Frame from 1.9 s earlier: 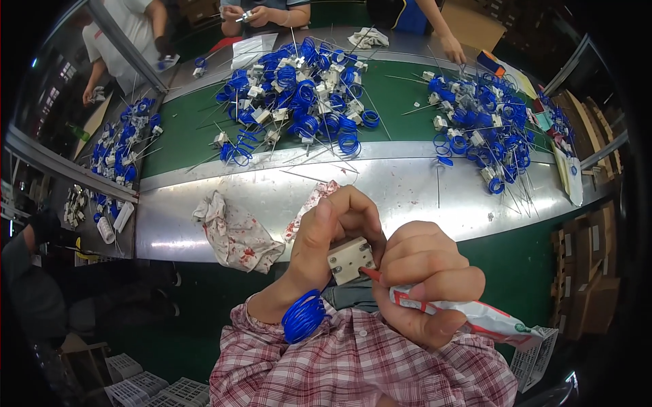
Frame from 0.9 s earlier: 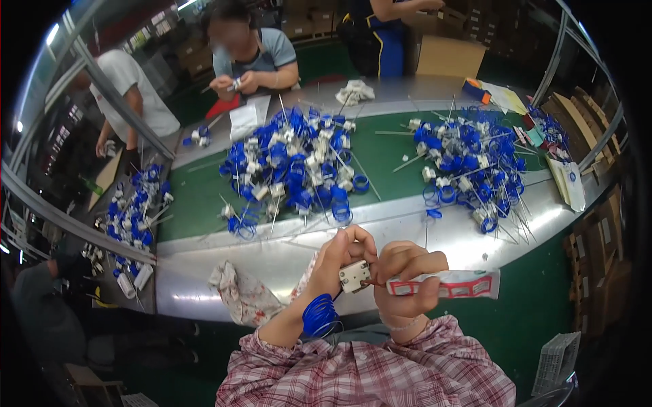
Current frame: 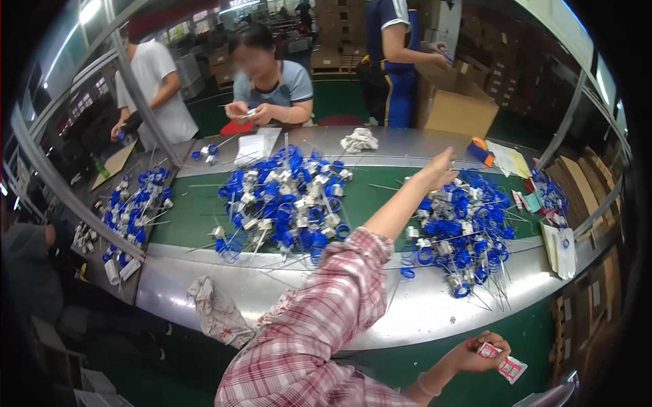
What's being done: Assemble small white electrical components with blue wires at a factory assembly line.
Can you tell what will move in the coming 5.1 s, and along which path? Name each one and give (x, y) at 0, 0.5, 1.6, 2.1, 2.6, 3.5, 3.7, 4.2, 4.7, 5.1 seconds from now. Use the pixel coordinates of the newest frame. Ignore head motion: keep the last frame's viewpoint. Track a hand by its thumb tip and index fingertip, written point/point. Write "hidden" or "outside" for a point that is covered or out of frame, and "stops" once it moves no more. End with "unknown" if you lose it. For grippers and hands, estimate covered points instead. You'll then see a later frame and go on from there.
red and white glue tube: (501, 361) (444, 325) (460, 340) (333, 388) outside (310, 401) (302, 391) (469, 331) (502, 341) (465, 329)
white component with blue coil: hidden hidden (201, 266) (266, 350) (270, 362) (263, 357) (260, 347) (350, 244) hidden hidden
left hand: (446, 147)/(452, 156) (272, 171)/(261, 172) (196, 282)/(214, 251) (221, 352)/(294, 352) (231, 353)/(298, 365) (236, 346)/(293, 357) (233, 332)/(289, 345) (335, 209)/(362, 239) (440, 138)/(443, 145) (284, 172)/(277, 169)
right hand: (507, 348)/(494, 345) (450, 313)/(433, 315) (471, 325)/(449, 325) (357, 404)/(329, 375) outside/(321, 400) outside/(297, 390) (309, 403)/(290, 374) (480, 326)/(461, 314) (513, 333)/(501, 325) (470, 322)/(451, 312)

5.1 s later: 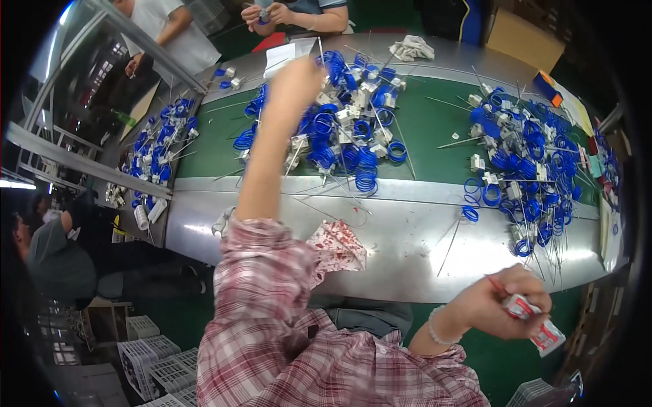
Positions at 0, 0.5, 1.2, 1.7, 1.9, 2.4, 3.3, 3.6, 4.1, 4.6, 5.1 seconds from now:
red and white glue tube: (534, 322) (371, 259) (399, 231) (412, 246) (421, 242) (432, 233) (463, 333) outside outside outside outside
small red-stained rag: (336, 247) (330, 249) (356, 255) (379, 255) (380, 252) (365, 241) stops
white component with blue coil: hidden hidden hidden hidden hidden hidden (208, 242) (327, 316) (321, 342) (304, 350) (304, 357)
left hand: (325, 76)/(317, 74) (311, 246)/(316, 232) (351, 248)/(352, 246) (363, 249)/(368, 240) (357, 248)/(364, 239) (261, 153)/(272, 138) (213, 250)/(209, 210) (328, 343)/(352, 304) (293, 360)/(351, 307) (244, 334)/(349, 325) (241, 343)/(350, 331)
right hand: (540, 313)/(525, 294) (355, 245)/(356, 246) (390, 225)/(386, 229) (406, 232)/(398, 237) (423, 227)/(414, 235) (432, 216)/(421, 224) (486, 304)/(452, 303) outside outside outside outside

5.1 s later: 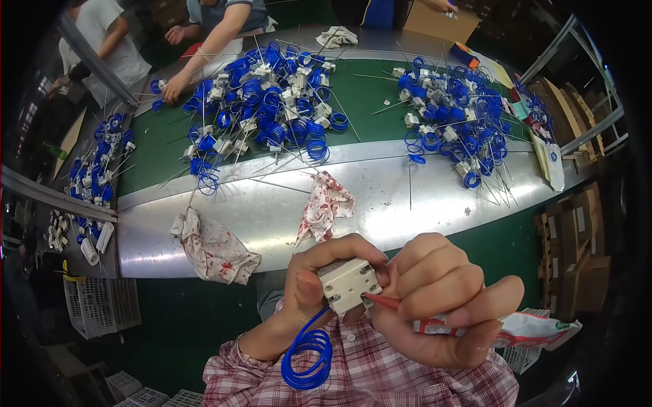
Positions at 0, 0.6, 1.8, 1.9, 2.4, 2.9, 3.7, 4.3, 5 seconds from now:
red and white glue tube: (489, 327) (483, 316) (538, 256) (538, 258) (527, 227) (360, 211) (384, 197) (411, 187) (465, 214)
small red-stained rag: (325, 206) (325, 206) (325, 206) (325, 206) (325, 206) (323, 211) (352, 206) (317, 231) (317, 231)
white component with blue coil: (350, 285) (341, 274) (423, 54) (433, 31) hidden hidden hidden hidden hidden
left hand: (283, 285)/(374, 251) (279, 267)/(361, 239) (413, 36)/(424, 39) (418, 22)/(427, 24) (401, 69)/(398, 71) (310, 226)/(304, 202) (342, 213)/(337, 207) (194, 155)/(184, 140) (101, 209)/(103, 203)
right hand: (504, 327)/(465, 309) (457, 324)/(439, 301) (541, 241)/(532, 241) (540, 242)/(531, 243) (525, 210)/(512, 215) (344, 198)/(345, 202) (377, 187)/(369, 192) (408, 175)/(395, 191) (465, 198)/(450, 205)

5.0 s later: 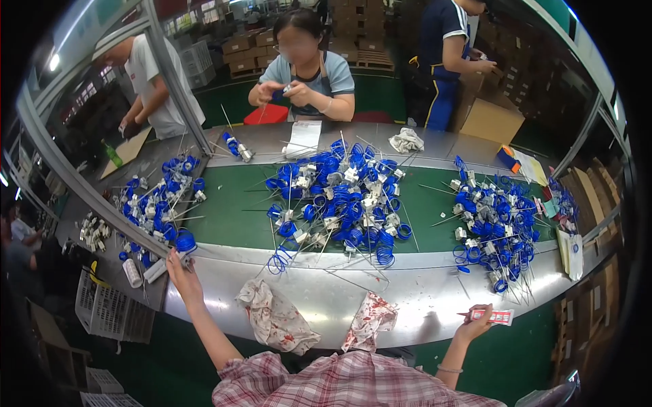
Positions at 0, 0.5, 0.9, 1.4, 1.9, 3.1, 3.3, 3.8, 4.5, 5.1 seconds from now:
red and white glue tube: (490, 316) (520, 311) (516, 349) (518, 334) (511, 361) (501, 367) (507, 343) (545, 353) (536, 338) (391, 313)
white component with blue coil: (185, 259) (319, 276) (424, 336) (425, 322) (428, 338) (426, 330) (425, 320) (485, 209) hidden hidden
left hand: (173, 254)/(174, 247) (281, 284)/(325, 259) (414, 302)/(436, 325) (416, 283)/(440, 315) (430, 309)/(445, 331) (427, 299)/(440, 325) (427, 290)/(439, 314) (474, 193)/(487, 203) (458, 264)/(455, 258) (349, 313)/(350, 297)
right hand: (492, 305)/(480, 310) (525, 297)/(512, 302) (523, 344)/(504, 332) (534, 345)/(521, 310) (523, 372)/(506, 348) (497, 381)/(500, 347) (495, 343)/(501, 326) (551, 344)/(546, 337) (538, 326)/(529, 324) (385, 311)/(386, 309)

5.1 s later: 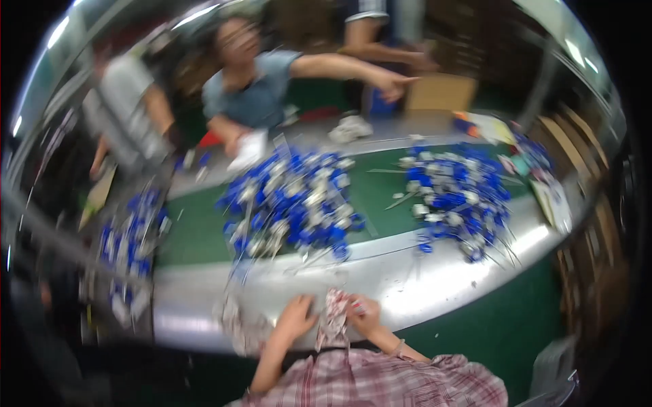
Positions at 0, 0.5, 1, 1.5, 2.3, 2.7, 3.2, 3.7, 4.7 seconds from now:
red and white glue tube: (356, 306) (373, 294) (379, 290) (487, 327) (389, 321) (365, 316) (364, 318) (365, 315) (411, 305)
small red-stained rag: (334, 316) (344, 318) (353, 320) (343, 319) (350, 317) (351, 311) (365, 318) (364, 317) (340, 312)
left hand: (316, 313)/(313, 297) (341, 314)/(342, 301) (348, 310)/(345, 299) (336, 309)/(331, 299) (336, 308)/(329, 300) (330, 320)/(330, 305) (344, 325)/(347, 313) (343, 320)/(344, 313) (212, 244)/(212, 237)
right hand: (348, 305)/(350, 303) (368, 293)/(363, 299) (374, 286)/(364, 291) (487, 310)/(493, 303) (383, 319)/(383, 312) (358, 317)/(361, 315) (356, 316)/(357, 313) (356, 313)/(357, 311) (408, 296)/(400, 298)

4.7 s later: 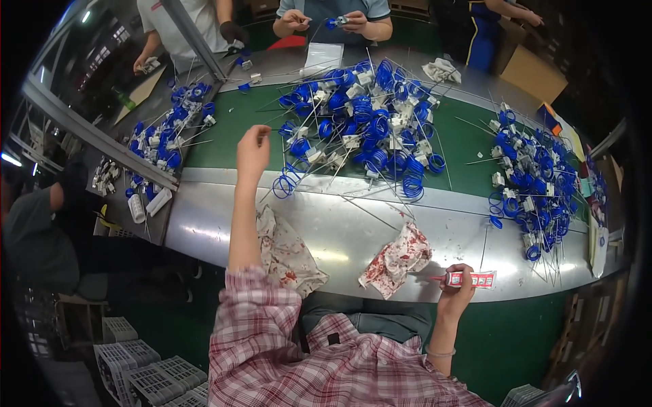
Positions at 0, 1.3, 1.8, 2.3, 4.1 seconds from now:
red and white glue tube: (469, 280) (520, 381) outside outside (551, 383)
white component with blue coil: hidden (387, 335) (420, 360) (418, 356) (538, 214)
left hand: (267, 136)/(268, 129) (345, 324)/(408, 316) (407, 330)/(437, 351) (409, 327)/(436, 349) (531, 204)/(534, 196)
right hand: (470, 269)/(460, 268) (540, 374)/(526, 360) outside (439, 395)/(478, 406) (557, 384)/(557, 369)

